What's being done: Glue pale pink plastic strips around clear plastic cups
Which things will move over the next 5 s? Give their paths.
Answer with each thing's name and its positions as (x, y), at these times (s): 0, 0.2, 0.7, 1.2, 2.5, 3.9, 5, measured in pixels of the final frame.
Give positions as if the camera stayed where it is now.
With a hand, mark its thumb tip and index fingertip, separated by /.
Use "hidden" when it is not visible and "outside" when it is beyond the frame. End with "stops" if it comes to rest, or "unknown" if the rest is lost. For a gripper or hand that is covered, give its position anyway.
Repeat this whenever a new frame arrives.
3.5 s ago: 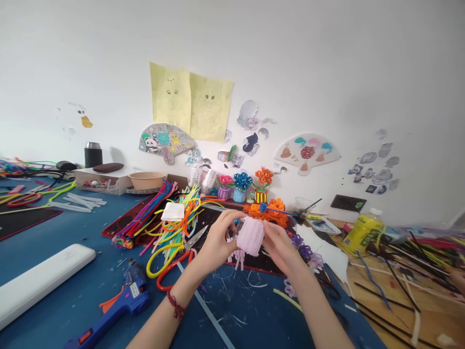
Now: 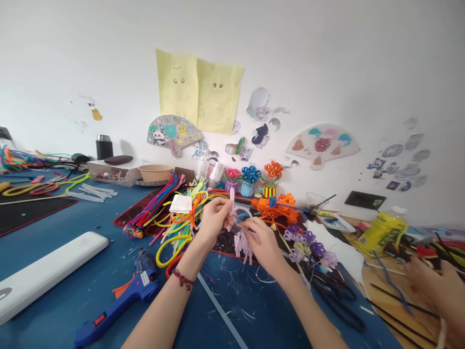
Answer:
pale pink strip: (232, 202) (236, 210) (248, 225) (248, 226) (253, 227) (257, 228) (259, 226)
left hand: (234, 200)/(233, 209) (239, 203)/(236, 212) (253, 222)/(248, 225) (246, 225)/(246, 230) (259, 228)/(255, 231) (249, 233)/(255, 242) (246, 231)/(245, 235)
right hand: (245, 229)/(238, 229) (236, 235)/(229, 230) (251, 225)/(248, 230) (250, 228)/(249, 233) (254, 228)/(252, 235) (259, 223)/(261, 229) (266, 218)/(267, 223)

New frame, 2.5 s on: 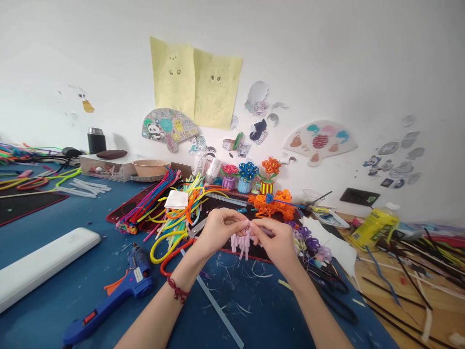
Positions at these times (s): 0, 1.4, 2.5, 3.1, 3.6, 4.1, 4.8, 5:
pale pink strip: (249, 224) (253, 225) (255, 223) (258, 221) (260, 220) (259, 221) (254, 218) (254, 220)
left hand: (255, 224)/(251, 228) (245, 230)/(251, 238) (241, 228)/(241, 232) (249, 228)/(249, 236) (248, 226)/(252, 231) (249, 224)/(253, 233) (251, 223)/(248, 227) (249, 223)/(244, 224)
right hand: (250, 224)/(248, 232) (255, 220)/(257, 226) (262, 215)/(263, 219) (265, 214)/(262, 222) (268, 213)/(267, 222) (269, 213)/(265, 220) (263, 217)/(262, 226) (262, 221)/(262, 231)

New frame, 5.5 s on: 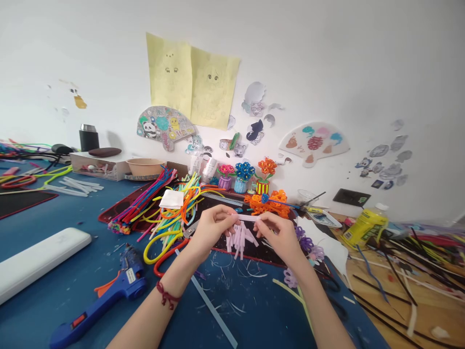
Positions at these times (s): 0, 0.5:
right hand: (256, 221)/(257, 230) (256, 221)/(254, 215)

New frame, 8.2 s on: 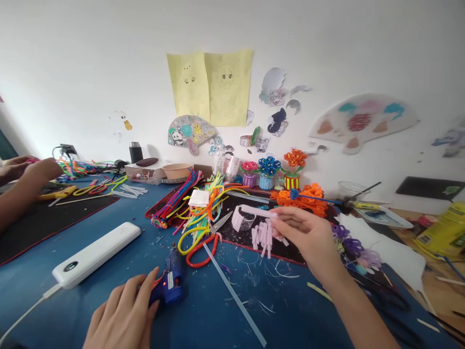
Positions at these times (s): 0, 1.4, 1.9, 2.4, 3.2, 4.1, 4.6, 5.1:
clear plastic cup with pink strips: (243, 219) (248, 200) (251, 198) (259, 198) (265, 198) (267, 200) stops
pale pink strip: (257, 211) (268, 219) (272, 216) (273, 214) (277, 211) (280, 212) stops
left hand: (151, 295)/(161, 272) (253, 205)/(252, 213) (261, 208)/(256, 215) (265, 217)/(268, 213) (274, 220)/(278, 214) (275, 222)/(280, 214) (276, 223)/(281, 218) (272, 223)/(282, 220)
right hand: (272, 220)/(271, 216) (281, 223)/(278, 225) (282, 220)/(278, 221) (276, 216)/(276, 217) (278, 213)/(281, 212) (282, 212)/(288, 205) (279, 215)/(286, 208) (281, 210)/(286, 206)

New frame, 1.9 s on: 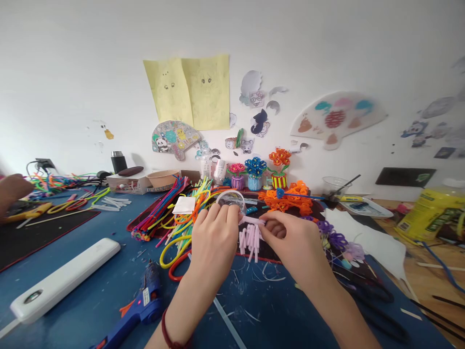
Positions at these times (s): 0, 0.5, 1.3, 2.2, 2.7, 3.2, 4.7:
clear plastic cup with pink strips: (231, 204) (239, 203) (243, 203) (245, 204) (245, 205) (245, 207) (236, 246)
blue hot glue gun: (137, 311) (137, 311) (137, 311) (137, 311) (137, 311) (137, 311) (117, 286)
left hand: (240, 213)/(237, 221) (244, 222)/(248, 217) (251, 225)/(257, 219) (252, 228)/(258, 218) (253, 229)/(259, 222) (251, 229)/(259, 224) (127, 283)/(117, 280)
right hand: (263, 224)/(259, 225) (255, 221)/(256, 221) (256, 217)/(260, 216) (259, 216)/(268, 208) (257, 219)/(266, 211) (259, 214)/(266, 209) (246, 233)/(251, 237)

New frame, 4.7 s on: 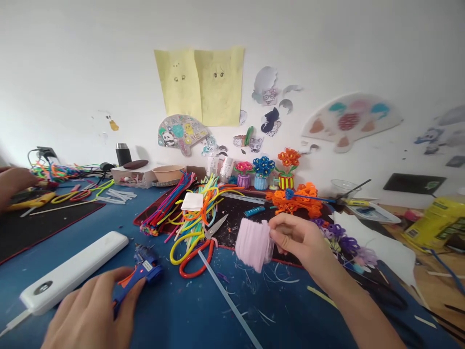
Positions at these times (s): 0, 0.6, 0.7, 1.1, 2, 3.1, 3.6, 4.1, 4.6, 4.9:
left hand: (143, 275)/(131, 271) (255, 214)/(253, 231) (253, 215)/(251, 231) (253, 216)/(250, 231) (253, 218)/(251, 232) (252, 219)/(252, 233) (254, 220)/(252, 236) (253, 218)/(250, 236) (252, 217)/(248, 235) (251, 216)/(244, 235)
right hand: (267, 231)/(270, 235) (274, 225)/(270, 226) (276, 226)/(267, 228) (276, 226)/(265, 228) (263, 230)/(259, 228) (271, 224)/(270, 228) (273, 222)/(271, 222) (258, 241)/(258, 225) (255, 256)/(254, 222) (254, 257)/(251, 223)

